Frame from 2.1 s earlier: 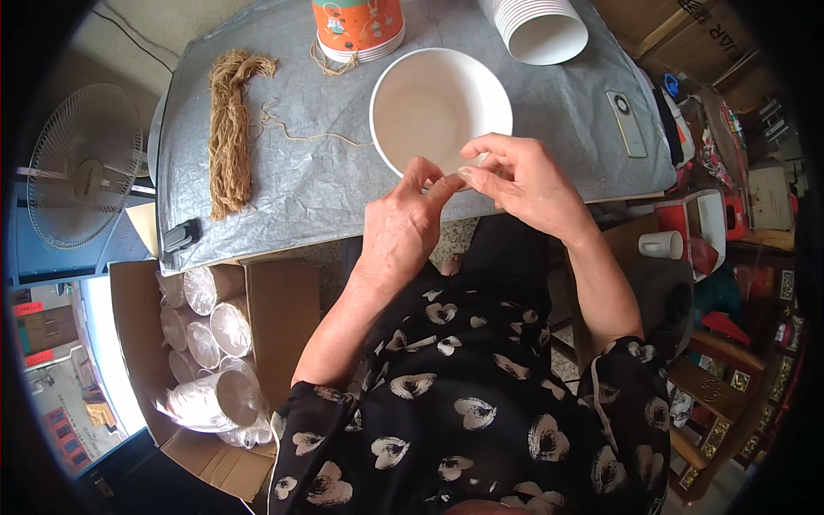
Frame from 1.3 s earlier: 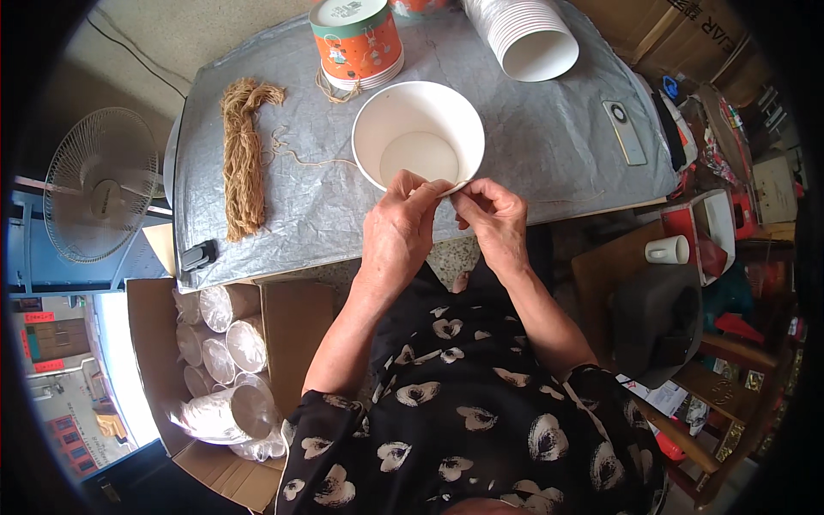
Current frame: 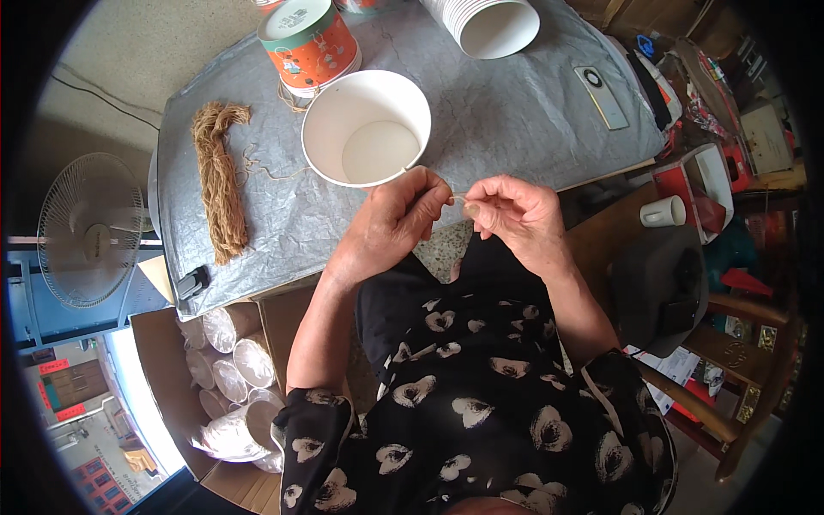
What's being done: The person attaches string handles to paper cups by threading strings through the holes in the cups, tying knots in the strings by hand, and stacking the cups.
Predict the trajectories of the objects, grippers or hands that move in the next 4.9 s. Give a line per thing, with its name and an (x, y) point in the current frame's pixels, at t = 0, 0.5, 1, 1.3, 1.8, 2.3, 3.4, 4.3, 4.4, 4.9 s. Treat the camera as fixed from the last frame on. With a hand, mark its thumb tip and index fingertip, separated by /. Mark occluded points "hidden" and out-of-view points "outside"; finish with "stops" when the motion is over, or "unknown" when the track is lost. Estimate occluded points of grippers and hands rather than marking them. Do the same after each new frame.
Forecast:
piece of jute string: (458, 197) (456, 194) (449, 195) (448, 198) (438, 196) (438, 194) (429, 199) (433, 202) (433, 204) (435, 214)
left hand: (447, 192)/(443, 204) (438, 200)/(441, 198) (436, 209)/(433, 208) (434, 211)/(433, 205) (431, 207)/(426, 196) (421, 202)/(415, 202) (422, 201)/(423, 194) (426, 211)/(427, 205) (426, 209)/(427, 202) (428, 219)/(427, 216)
right hand: (471, 207)/(467, 201) (475, 185)/(471, 185) (460, 176)/(456, 180) (459, 179)/(453, 182) (446, 190)/(442, 196) (464, 179)/(453, 179) (438, 207)/(442, 198) (446, 191)/(436, 191) (445, 197)/(434, 195) (443, 207)/(434, 203)

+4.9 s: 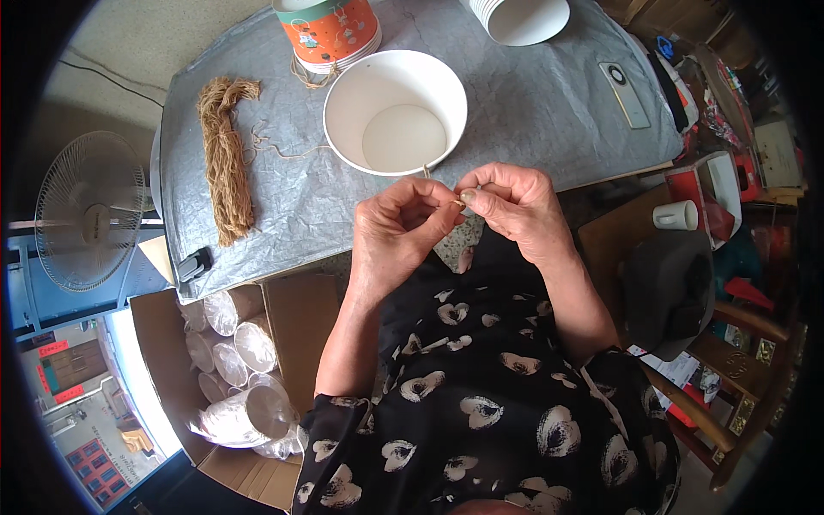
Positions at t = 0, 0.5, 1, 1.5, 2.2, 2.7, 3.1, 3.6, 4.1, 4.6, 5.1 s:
left hand: (453, 208)/(452, 204) (450, 208)/(446, 206) (447, 205)/(442, 204) (444, 202)/(440, 200) (446, 201)/(442, 198) (445, 200)/(449, 194) (446, 200)/(450, 197) (442, 197)/(445, 196) (440, 200)/(444, 197) (434, 197)/(439, 186) (459, 203)/(456, 189)
right hand: (469, 195)/(459, 191) (467, 203)/(462, 199) (467, 194)/(455, 188) (471, 196)/(470, 197) (467, 188)/(463, 193) (471, 184)/(463, 190) (466, 187)/(457, 186) (468, 183)/(460, 191) (463, 187)/(457, 192) (479, 181)/(476, 185) (478, 192)/(480, 189)

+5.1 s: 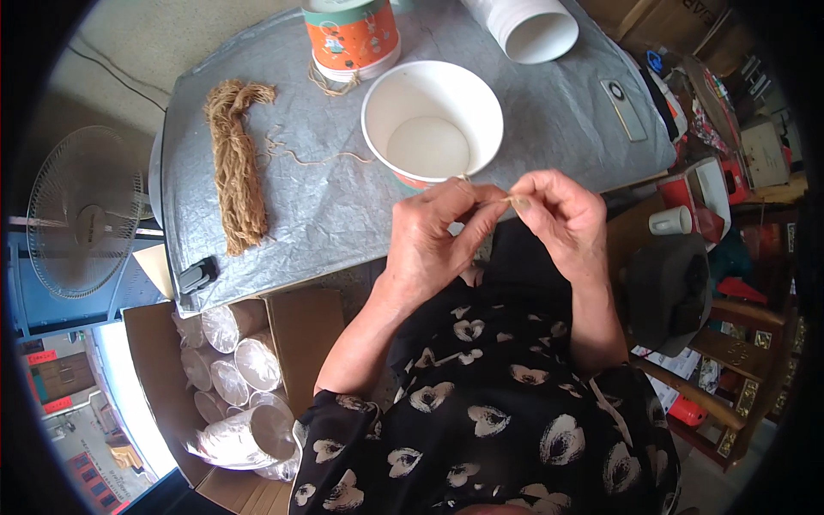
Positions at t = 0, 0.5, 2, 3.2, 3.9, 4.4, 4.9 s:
orange paper cup with white inside: (431, 125) (427, 121) (409, 110) (384, 101) stops
piece of jute string: (509, 198) (517, 199) (566, 163) (451, 139) stops
left hand: (500, 209)/(497, 196) (496, 202)/(494, 190) (449, 157)/(455, 147) (423, 193)/(424, 188) (491, 321)/(525, 342) (437, 487)/(475, 487) outside/(565, 513)
right hand: (517, 198)/(517, 196) (547, 207)/(537, 213) (649, 190)/(632, 188) (556, 143)/(512, 132) (541, 140)/(507, 130) (530, 141)/(502, 128) (532, 144)/(504, 130)

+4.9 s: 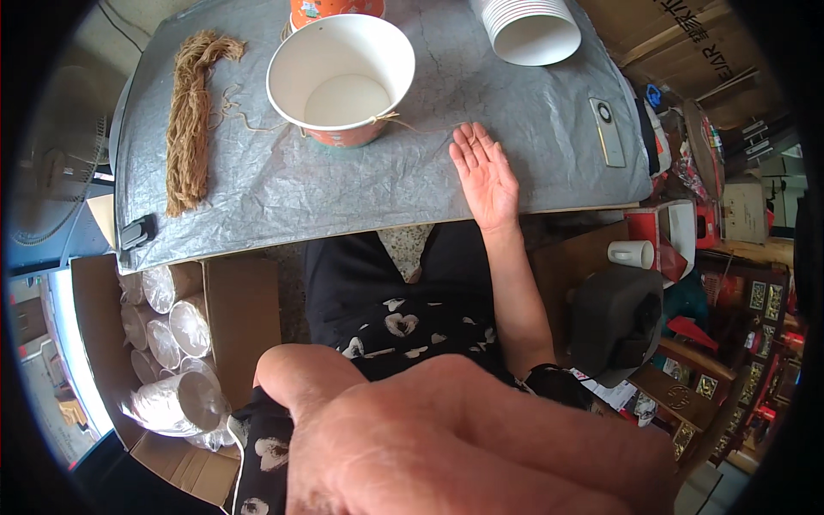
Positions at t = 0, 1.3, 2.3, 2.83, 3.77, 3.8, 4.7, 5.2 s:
piece of jute string: (412, 127) (412, 127) (412, 127) (412, 127) (375, 110) (375, 110) (408, 126) (414, 127)
left hand: outside (527, 260)/(524, 250) (524, 258)/(533, 247) (408, 162)/(409, 152) (411, 130)/(404, 98) (410, 132)/(406, 101) (424, 141)/(431, 132) (425, 142)/(433, 135)
right hand: (500, 144)/(473, 124) (476, 137)/(459, 119) (506, 130)/(456, 113) (502, 135)/(462, 113) stops

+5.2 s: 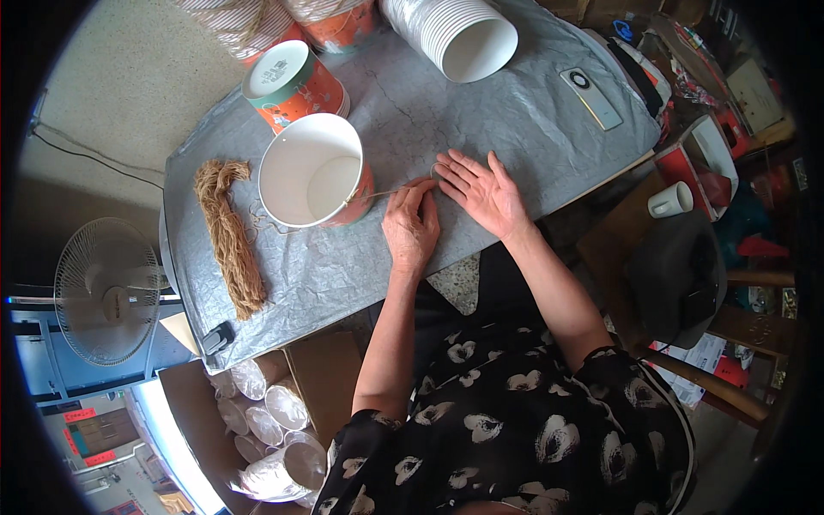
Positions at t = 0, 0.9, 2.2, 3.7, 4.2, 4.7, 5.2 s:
piece of jute string: (412, 185) (414, 183) (413, 185) (431, 168) stops
left hand: (427, 193)/(432, 184) (428, 194)/(433, 185) (428, 196)/(432, 185) (418, 197)/(407, 163) stops
right hand: (492, 151)/(450, 151) (476, 171)/(451, 148) (479, 163)/(473, 170) (480, 166)/(482, 182) stops

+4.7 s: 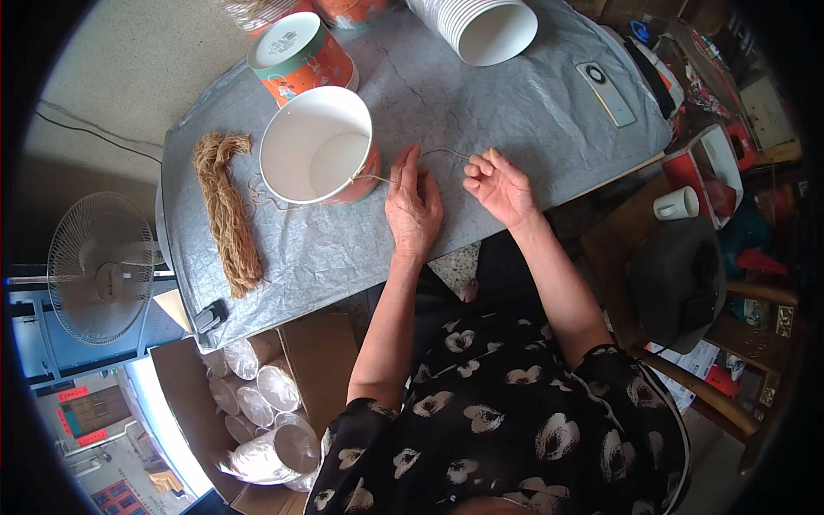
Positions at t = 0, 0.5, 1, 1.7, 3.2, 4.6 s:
piece of jute string: (440, 149) (441, 150) (440, 151) (437, 163) (414, 196) (427, 206)
left hand: (427, 177)/(416, 147) (452, 178)/(419, 147) (442, 181)/(415, 144) (441, 182)/(432, 163) (371, 179)/(390, 163) (360, 288)/(367, 289)
right hand: (497, 153)/(498, 165) (498, 151)/(497, 163) (493, 153)/(496, 166) (467, 163)/(458, 164) (433, 206)/(429, 214) (483, 134)/(467, 133)

